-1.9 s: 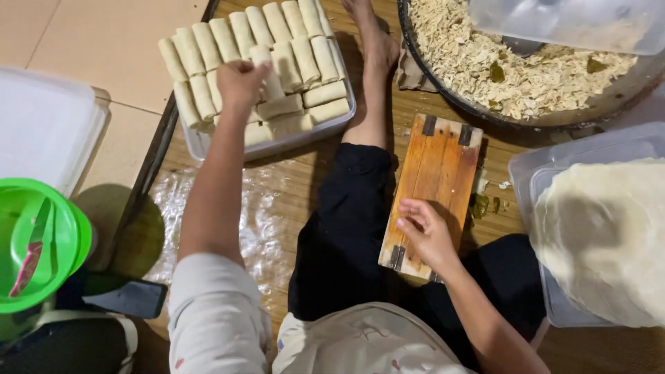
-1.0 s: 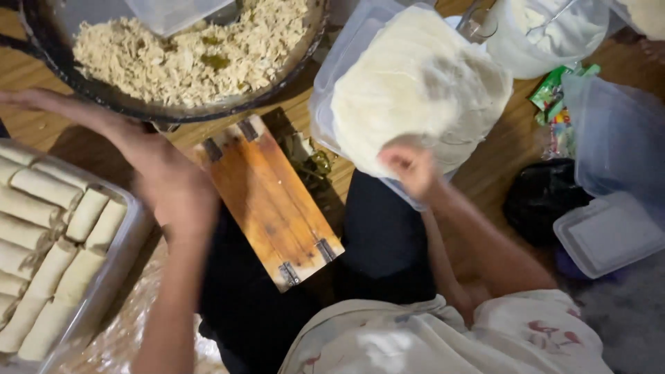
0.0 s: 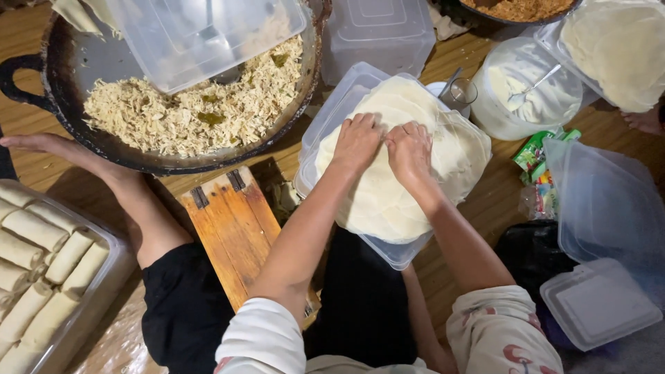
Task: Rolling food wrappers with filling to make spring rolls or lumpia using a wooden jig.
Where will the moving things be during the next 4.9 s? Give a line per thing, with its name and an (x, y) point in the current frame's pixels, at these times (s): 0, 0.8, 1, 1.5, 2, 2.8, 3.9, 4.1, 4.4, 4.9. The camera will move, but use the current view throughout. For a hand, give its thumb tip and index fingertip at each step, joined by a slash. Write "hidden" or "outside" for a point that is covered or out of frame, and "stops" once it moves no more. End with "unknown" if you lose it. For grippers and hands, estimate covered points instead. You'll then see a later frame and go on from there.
spring roll wrapper: (393, 166) (354, 234) (343, 298) outside (247, 349) (238, 342) (227, 220) (238, 245) (246, 259) (242, 263)
left hand: (387, 136)/(380, 138) (337, 251)/(341, 247) (329, 316)/(335, 300) (263, 367)/(274, 364) (223, 366)/(234, 356) (229, 358)/(225, 354) (190, 255)/(192, 233) (215, 280)/(221, 267) (234, 301)/(227, 281) (227, 330)/(201, 292)
right hand: (387, 145)/(389, 142) (362, 257)/(361, 252) (368, 308)/(357, 294) (308, 346)/(280, 337) (259, 315)/(262, 319) (280, 350)/(271, 327) (259, 226)/(248, 223) (274, 260)/(259, 259) (285, 279)/(265, 278) (196, 173)/(191, 167)

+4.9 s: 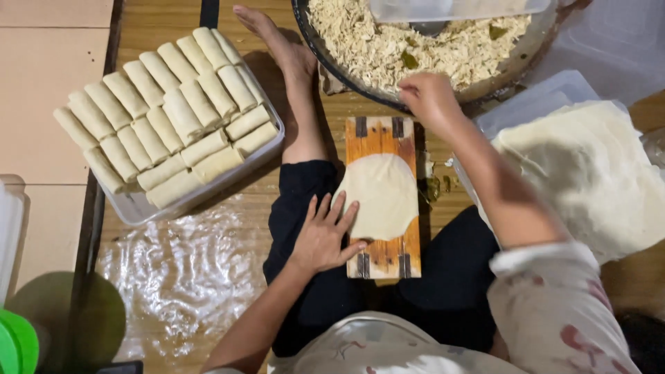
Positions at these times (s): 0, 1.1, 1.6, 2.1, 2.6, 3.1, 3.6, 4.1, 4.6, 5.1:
pinch of shredded filling: hidden hidden hidden (418, 71) (382, 199) (376, 230) (383, 229) (383, 231) (386, 231) (393, 225)
left hand: (366, 246)/(356, 203) (361, 238)/(347, 201) (362, 239)/(349, 200) (363, 244)/(351, 203) (362, 237)/(353, 213) (365, 242)/(362, 230) (398, 304)/(396, 306) (389, 292)/(390, 299) (405, 163)/(401, 164) (385, 229)/(381, 216)
right hand: (400, 98)/(398, 90) (383, 77)/(378, 77) (379, 77)/(374, 78) (418, 67)/(417, 61) (382, 205)/(375, 191) (389, 231)/(378, 221) (397, 232)/(392, 221) (400, 230)/(394, 222) (408, 222)/(406, 219) (399, 227)/(396, 219)

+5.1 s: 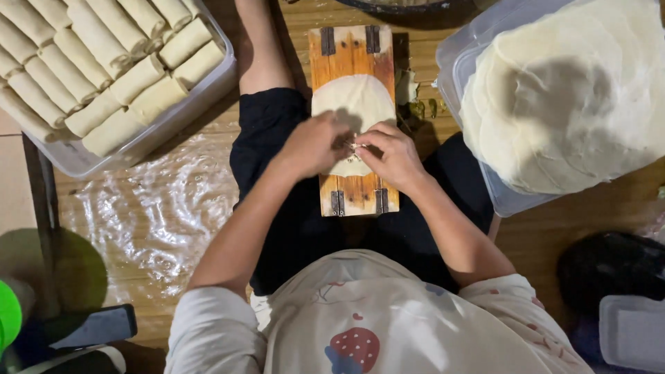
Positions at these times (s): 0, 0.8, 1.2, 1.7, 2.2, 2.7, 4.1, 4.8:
pinch of shredded filling: (354, 150) (348, 154) (348, 151) (341, 152) (345, 149) (327, 143) (327, 143) (329, 148)
left hand: (347, 156)/(344, 141) (336, 169)/(335, 152) (339, 161)/(338, 146) (313, 164)/(313, 159) (326, 179)/(317, 170) (322, 178)/(320, 173) (328, 171)/(324, 173) (330, 160)/(327, 154)
right hand: (360, 151)/(357, 143) (346, 167)/(341, 141) (344, 166)/(342, 143) (356, 161)/(353, 135) (360, 155)/(356, 134) outside (332, 152)/(328, 142) (336, 153)/(332, 143)

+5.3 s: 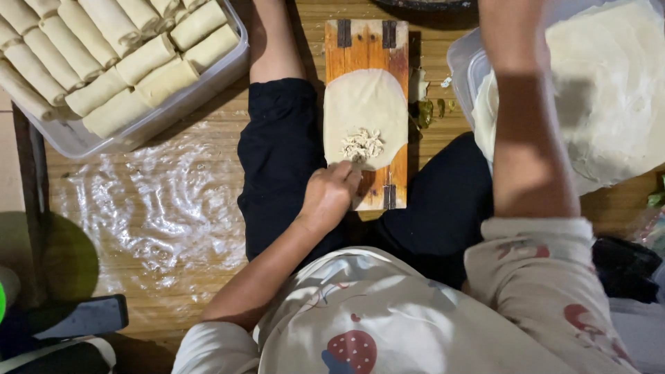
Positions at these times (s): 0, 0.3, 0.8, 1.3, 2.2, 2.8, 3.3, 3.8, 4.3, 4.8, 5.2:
spring roll wrapper: (366, 118) (366, 118) (366, 118) (365, 117) (366, 114) (368, 109) (362, 108) (362, 107) (360, 109) (348, 104) (351, 104)
left hand: (357, 177)/(359, 175) (359, 160)/(345, 152) (361, 164)/(358, 143) (362, 171)/(364, 176) (351, 150)/(349, 149) (357, 141)/(369, 118) (387, 191)/(381, 141) (391, 181)/(383, 138) (383, 163)/(388, 142) (363, 165)/(376, 129) (375, 160)/(368, 131)
right hand: outside (394, 106)/(388, 71) (367, 159)/(367, 139) (382, 169)/(381, 157) (383, 146)/(380, 144) (384, 137)/(383, 125) (397, 126)/(380, 115) (402, 124)/(391, 98) (390, 192)/(406, 165) (370, 195)/(394, 160) (375, 198)/(396, 160)

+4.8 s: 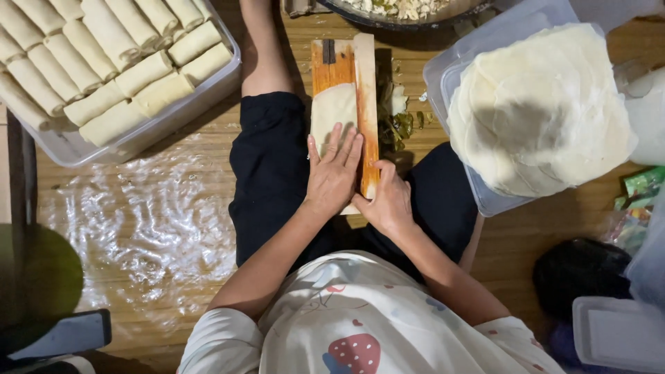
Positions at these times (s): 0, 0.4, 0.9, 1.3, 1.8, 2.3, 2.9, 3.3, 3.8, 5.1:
spring roll wrapper: (335, 116) (334, 118) (338, 119) (333, 117) (335, 125) (336, 121) (340, 121) (340, 122) (344, 118) (347, 112)
left hand: (349, 169)/(360, 135) (360, 165)/(353, 137) (342, 157)/(316, 121) (321, 153)/(311, 150) (327, 151)/(323, 148) (332, 152)/(333, 144) (338, 153)/(336, 144) (341, 154)/(337, 142) (348, 156)/(344, 141) (339, 138)/(338, 117)
right hand: (357, 198)/(377, 165) (362, 200)/(380, 164) (370, 157)/(370, 142) (320, 152)/(322, 150) (318, 120)/(327, 103) (330, 117)/(335, 95) (335, 122)/(338, 105) (353, 122)/(353, 117) (360, 148)/(361, 137) (361, 136)/(361, 122)

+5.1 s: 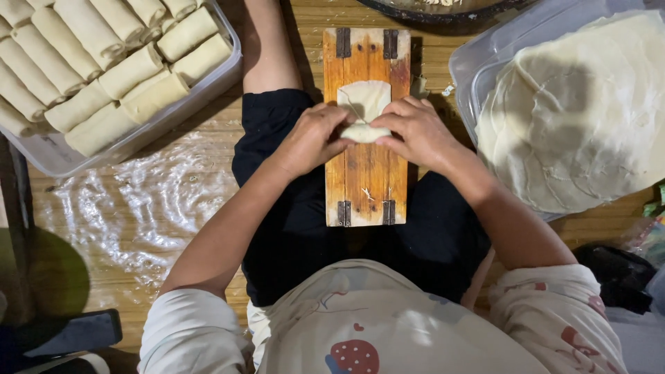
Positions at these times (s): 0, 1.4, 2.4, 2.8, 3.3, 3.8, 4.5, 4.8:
spring roll wrapper: (364, 114) (365, 76) (356, 123) (299, 140) (37, 30) (22, 29) outside outside
left hand: (354, 147)/(353, 122) (355, 99)/(354, 69) (352, 129)/(353, 89) (313, 124)/(303, 110) (32, 7)/(36, 20) (13, 26)/outside (333, 165)/(334, 148) (338, 168)/(337, 148)
right hand: (379, 143)/(379, 126) (367, 98)/(370, 72) (360, 131)/(359, 104) (307, 147)/(307, 115) (318, 174)/(315, 150) (364, 173)/(361, 158) (377, 185)/(383, 187) (387, 188)/(391, 184)

